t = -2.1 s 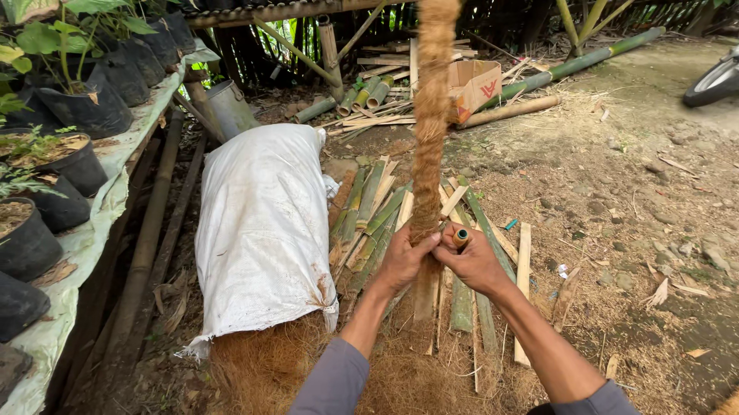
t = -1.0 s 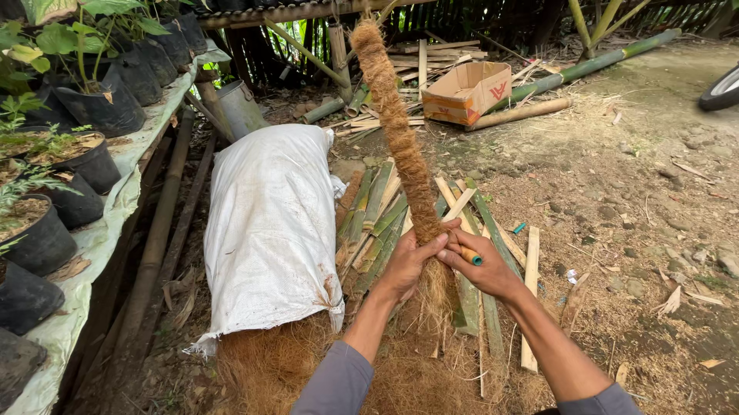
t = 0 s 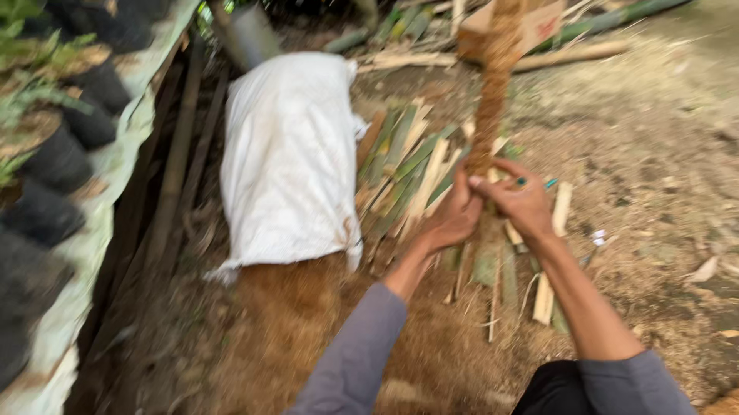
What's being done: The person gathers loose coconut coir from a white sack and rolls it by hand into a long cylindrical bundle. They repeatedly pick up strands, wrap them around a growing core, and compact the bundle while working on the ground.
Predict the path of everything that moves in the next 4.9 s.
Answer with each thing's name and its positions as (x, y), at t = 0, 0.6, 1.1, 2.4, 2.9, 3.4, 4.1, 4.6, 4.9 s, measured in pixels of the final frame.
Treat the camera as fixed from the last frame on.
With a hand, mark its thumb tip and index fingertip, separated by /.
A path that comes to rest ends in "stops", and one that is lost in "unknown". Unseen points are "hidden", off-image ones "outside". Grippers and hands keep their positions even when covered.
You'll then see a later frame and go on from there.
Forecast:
coir-wrapped bamboo pole: (490, 121) (518, 179) (525, 278) hidden hidden (503, 230) (488, 219) (516, 228) (504, 236)
orange thread spool with teal core: (520, 182) (535, 225) (536, 339) hidden hidden hidden (493, 295) (489, 303) (479, 312)
small tuft of brown coir: hidden hidden hidden hidden (279, 284) (281, 279) (453, 345) (429, 343) (432, 337)
left hand: (489, 180)/(476, 150) (384, 267)/(379, 242) (319, 363)/(323, 337) (283, 348)/(281, 333) (298, 275)/(291, 274) (269, 284)/(252, 270) (448, 392)/(440, 389) (444, 378)/(432, 347) (439, 363)/(408, 320)
right hand: (475, 181)/(491, 160) (500, 232)/(512, 237) (503, 338)/(524, 345) unknown

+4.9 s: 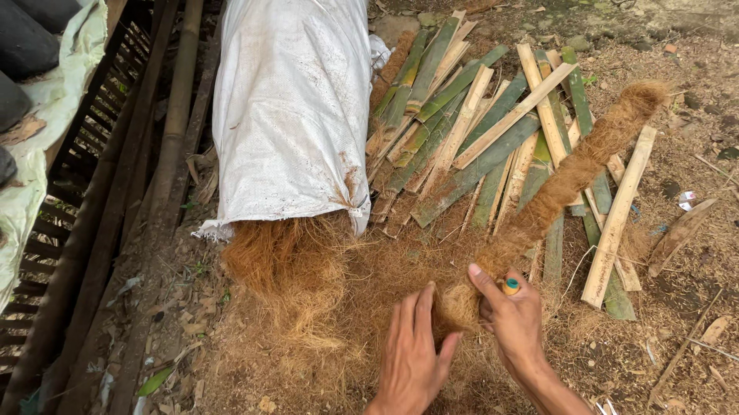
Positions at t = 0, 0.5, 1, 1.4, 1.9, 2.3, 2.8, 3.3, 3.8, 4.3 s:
coir-wrapped bamboo pole: (554, 196) (542, 204) (558, 211) (546, 204) (558, 206) (543, 200) (491, 187) (534, 344) (555, 337) (501, 229)
orange thread spool with teal core: (510, 286) (486, 301) (488, 306) (479, 307) (491, 309) (489, 312) (458, 358) (446, 337) hidden hidden
left hand: (456, 338)/(424, 289) (428, 336)/(419, 285) (439, 339)/(426, 300) (427, 323)/(409, 280) (436, 334)/(434, 284) (454, 332)/(433, 288) (425, 298)/(406, 274) (438, 342)/(423, 350) (422, 344)/(409, 332) (409, 320)/(400, 296)
right hand: (476, 276)/(486, 288) (455, 292)/(468, 309) (455, 295)/(471, 318) (453, 295)/(460, 305) (462, 301)/(484, 320) (459, 307)/(476, 323) (437, 332)/(448, 348) (448, 346)/(462, 347) (486, 337)/(499, 351) (472, 307)/(488, 316)

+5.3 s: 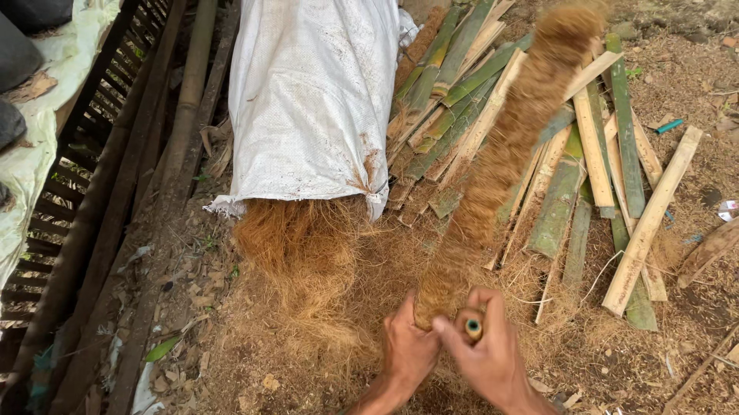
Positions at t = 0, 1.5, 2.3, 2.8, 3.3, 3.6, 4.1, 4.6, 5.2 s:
coir-wrapped bamboo pole: (499, 167) (512, 178) (583, 169) (555, 217) (564, 206) (570, 214) (570, 207) (597, 192) (590, 175)
orange thread spool with teal core: (471, 326) (488, 295) (545, 278) (560, 276) (561, 274) (572, 275) (561, 279) (557, 281) (518, 296)
large clump of orange coir: hidden hidden (291, 235) (291, 235) (280, 221) (250, 246) (261, 282) (273, 279) (273, 279)
left hand: (439, 313)/(428, 297) (438, 352)/(410, 304) (333, 316)/(309, 290) (335, 355)/(331, 321) (259, 241)/(257, 241) (187, 279)/(188, 277) (214, 318)/(211, 285) (432, 348)/(374, 286) (448, 323)/(439, 294)
right hand: (441, 319)/(460, 310) (462, 283)/(468, 309) (520, 263)/(516, 277) (534, 259)/(537, 290) (534, 255)/(536, 280) (544, 255)/(550, 287) (533, 260)/(537, 288) (532, 262)/(525, 284) (491, 278)/(495, 304)

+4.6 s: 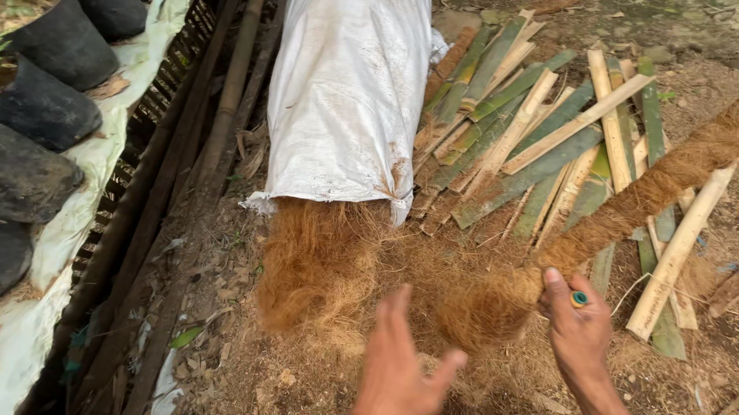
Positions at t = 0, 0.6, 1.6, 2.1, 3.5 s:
coir-wrapped bamboo pole: (624, 211) (616, 194) (597, 381) outside (414, 226)
orange thread spool with teal core: (578, 299) (538, 311) (487, 365) (551, 379) (483, 347)
left hand: (449, 356)/(393, 291) (464, 334)/(456, 305) (429, 362)/(451, 346) (411, 404)/(424, 367) (449, 334)/(448, 338)
right hand: (554, 278)/(545, 300) (511, 291)/(514, 318) (483, 383)/(503, 385) (507, 388)/(532, 405) (446, 364)/(475, 360)

